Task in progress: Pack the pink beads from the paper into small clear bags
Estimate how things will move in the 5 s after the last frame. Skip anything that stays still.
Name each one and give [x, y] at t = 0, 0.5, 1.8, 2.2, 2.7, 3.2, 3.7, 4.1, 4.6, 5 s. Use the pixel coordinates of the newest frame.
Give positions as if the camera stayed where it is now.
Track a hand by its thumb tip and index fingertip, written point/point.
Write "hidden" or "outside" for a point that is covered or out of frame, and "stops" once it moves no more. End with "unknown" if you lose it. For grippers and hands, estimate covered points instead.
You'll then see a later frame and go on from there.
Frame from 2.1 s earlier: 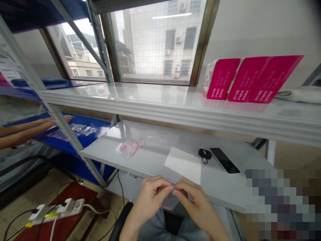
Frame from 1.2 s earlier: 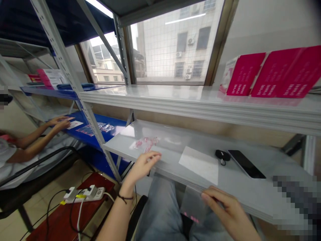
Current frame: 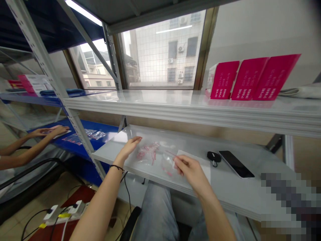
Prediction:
small clear zip bag with pink beads: [170, 164] [149, 151] hidden hidden hidden hidden hidden hidden hidden hidden
stack of small clear bags with pink beads: [147, 153] [147, 153] [146, 156] [148, 154] [150, 147] [156, 143] [158, 145] [158, 144] [158, 146] [159, 147]
left hand: [141, 138]/[142, 138] [149, 140]/[149, 138] [148, 157]/[146, 154] [149, 157]/[148, 148] [153, 145]/[149, 140] [159, 144]/[150, 132] [160, 152]/[153, 136] [159, 149]/[154, 136] [159, 150]/[157, 140] [161, 150]/[157, 140]
right hand: [174, 159]/[173, 166] [152, 141]/[154, 140] [156, 158]/[155, 158] [155, 158]/[154, 160] [160, 151]/[160, 150] [160, 146]/[160, 145] [161, 150]/[161, 145] [159, 147]/[160, 143] [159, 148]/[159, 144] [161, 142]/[162, 141]

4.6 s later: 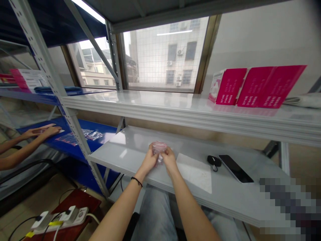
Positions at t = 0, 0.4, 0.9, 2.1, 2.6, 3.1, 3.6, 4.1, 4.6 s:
stack of small clear bags with pink beads: [159, 149] [160, 151] [160, 151] [158, 150] [158, 153] [159, 154] [159, 155] [160, 156] [156, 156]
left hand: [160, 153]/[158, 143] [162, 153]/[158, 143] [164, 158]/[162, 148] [160, 156]/[160, 149] [161, 166]/[158, 148] [160, 166]/[157, 149] [161, 166]/[156, 150] [159, 166]/[158, 153] [154, 157]/[153, 150]
right hand: [160, 151]/[160, 147] [163, 146]/[163, 144] [162, 146]/[163, 146] [158, 150]/[160, 147] [155, 157]/[161, 148] [155, 159]/[161, 149] [156, 159]/[161, 149] [159, 157]/[158, 150] [157, 152]/[158, 149]

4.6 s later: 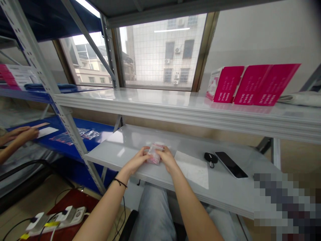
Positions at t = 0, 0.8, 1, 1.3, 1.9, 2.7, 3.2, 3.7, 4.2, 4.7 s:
stack of small clear bags with pink beads: [154, 154] [146, 153] stops
small clear zip bag: hidden hidden hidden hidden [148, 144] [189, 195] [190, 188] [188, 178] [189, 184] [184, 183]
left hand: [152, 156]/[151, 149] [143, 146]/[140, 144] [148, 147]/[143, 147] [150, 151]/[145, 144] [149, 147]/[146, 138] [186, 207]/[187, 169] [178, 201]/[188, 171] [193, 183]/[194, 185] [189, 183]/[191, 192] [179, 183]/[181, 190]
right hand: [156, 150]/[156, 147] [172, 157]/[171, 154] [195, 170]/[193, 169] [208, 178]/[205, 176] [210, 183]/[206, 181] [197, 194]/[195, 195] [199, 187]/[199, 195] [190, 183]/[189, 189] [191, 186]/[191, 193] [188, 185]/[186, 192]

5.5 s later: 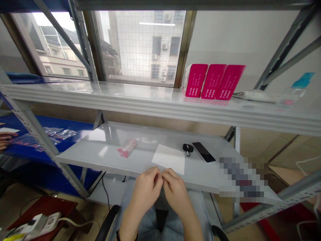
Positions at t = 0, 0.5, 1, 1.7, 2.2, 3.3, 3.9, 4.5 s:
small clear zip bag: [161, 174] [163, 167] [160, 172] [159, 170] [158, 172] [159, 151] [162, 151] [163, 151]
small bunch of pink beads: hidden [159, 171] [152, 177] [151, 174] [150, 176] [156, 152] hidden hidden
left hand: [159, 175]/[160, 183] [159, 177]/[161, 166] [155, 177]/[159, 162] [159, 174]/[151, 155] [153, 165]/[151, 160] [154, 144]/[154, 144] [157, 142]/[156, 143] [161, 142]/[158, 141]
right hand: [165, 178]/[158, 183] [172, 167]/[170, 164] [165, 174]/[163, 170] [167, 169]/[165, 166] [166, 171]/[163, 170] [163, 154]/[160, 152] [169, 151]/[166, 152] [166, 148]/[166, 150]

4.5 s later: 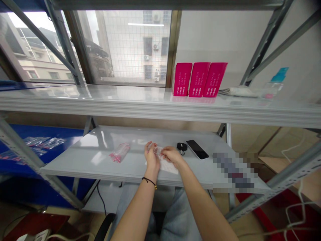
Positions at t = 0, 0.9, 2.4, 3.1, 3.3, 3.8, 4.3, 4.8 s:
small bunch of pink beads: hidden [161, 154] [163, 155] [165, 158] [165, 158] [166, 160] [164, 159] [164, 159]
left hand: [155, 143]/[151, 142] [156, 145]/[155, 142] [156, 146]/[158, 151] [159, 148]/[158, 153] [161, 146]/[158, 152] [160, 148]/[160, 151] [158, 147]/[159, 152] [154, 146]/[156, 150]
right hand: [160, 149]/[160, 151] [160, 151]/[160, 151] [161, 150]/[162, 151] [162, 150]/[161, 150] [162, 150]/[162, 151] [162, 150]/[162, 150] [164, 148]/[163, 150] [173, 162]/[172, 163]

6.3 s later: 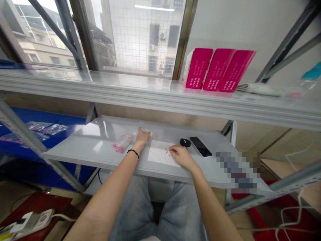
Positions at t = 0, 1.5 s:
left hand: [151, 132]/[144, 126] [131, 139]/[124, 134]

